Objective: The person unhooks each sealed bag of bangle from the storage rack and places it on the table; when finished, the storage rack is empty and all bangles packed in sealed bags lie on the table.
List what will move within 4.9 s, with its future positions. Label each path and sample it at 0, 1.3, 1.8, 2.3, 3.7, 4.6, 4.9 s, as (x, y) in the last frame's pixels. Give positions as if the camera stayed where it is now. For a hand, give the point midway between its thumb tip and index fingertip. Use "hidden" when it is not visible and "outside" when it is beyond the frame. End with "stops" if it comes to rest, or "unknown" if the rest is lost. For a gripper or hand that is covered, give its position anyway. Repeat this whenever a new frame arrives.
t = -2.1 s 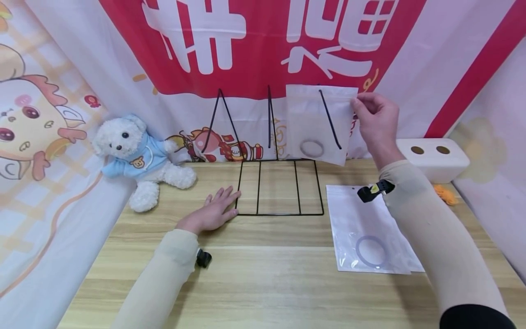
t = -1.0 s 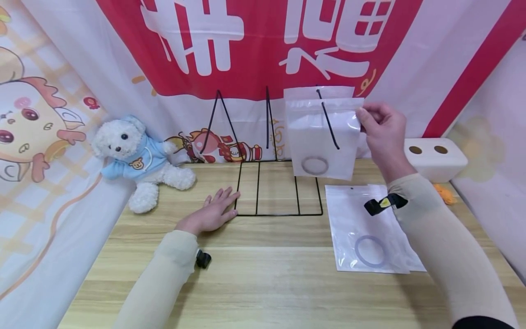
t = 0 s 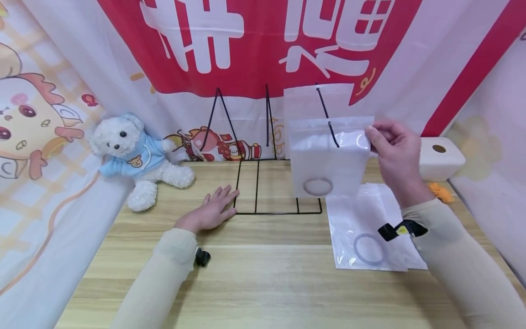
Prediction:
sealed bag with brown bangle: (328, 157) (337, 183) (340, 196) (335, 219) (321, 246) (323, 263) (323, 266)
right hand: (363, 126) (378, 150) (380, 167) (377, 192) (346, 203) (340, 217) (339, 222)

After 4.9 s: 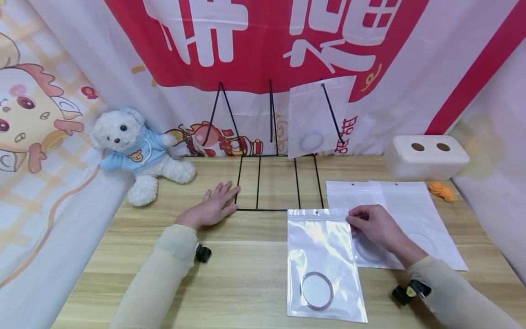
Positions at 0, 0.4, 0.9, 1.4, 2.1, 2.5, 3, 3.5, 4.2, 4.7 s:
right hand: (341, 220) (340, 224) (342, 217) (342, 184) (345, 143) (349, 110) (352, 88) stops

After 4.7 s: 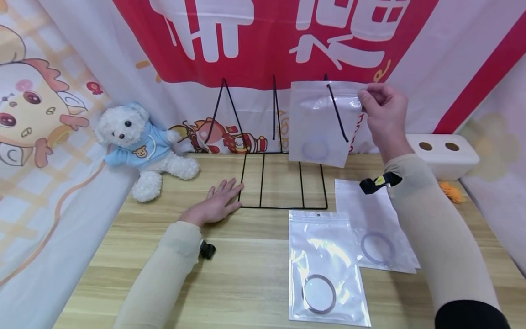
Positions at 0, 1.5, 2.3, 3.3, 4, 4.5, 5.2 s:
sealed bag with pale purple bangle: (325, 123) (332, 151) (336, 166) (339, 182) (319, 200) (297, 213) (271, 231)
right hand: (356, 88) (372, 115) (380, 131) (390, 149) (365, 170) (339, 183) (308, 197)

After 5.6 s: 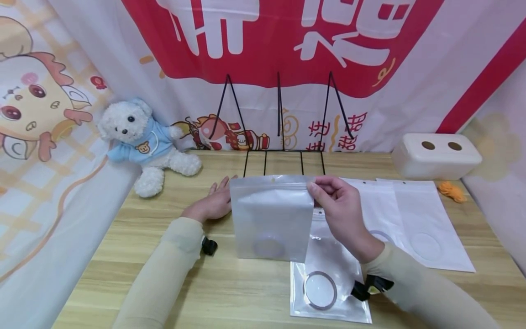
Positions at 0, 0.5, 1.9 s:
sealed bag with pale purple bangle: (271, 218) (271, 220) (266, 264)
right hand: (306, 185) (300, 180) (290, 217)

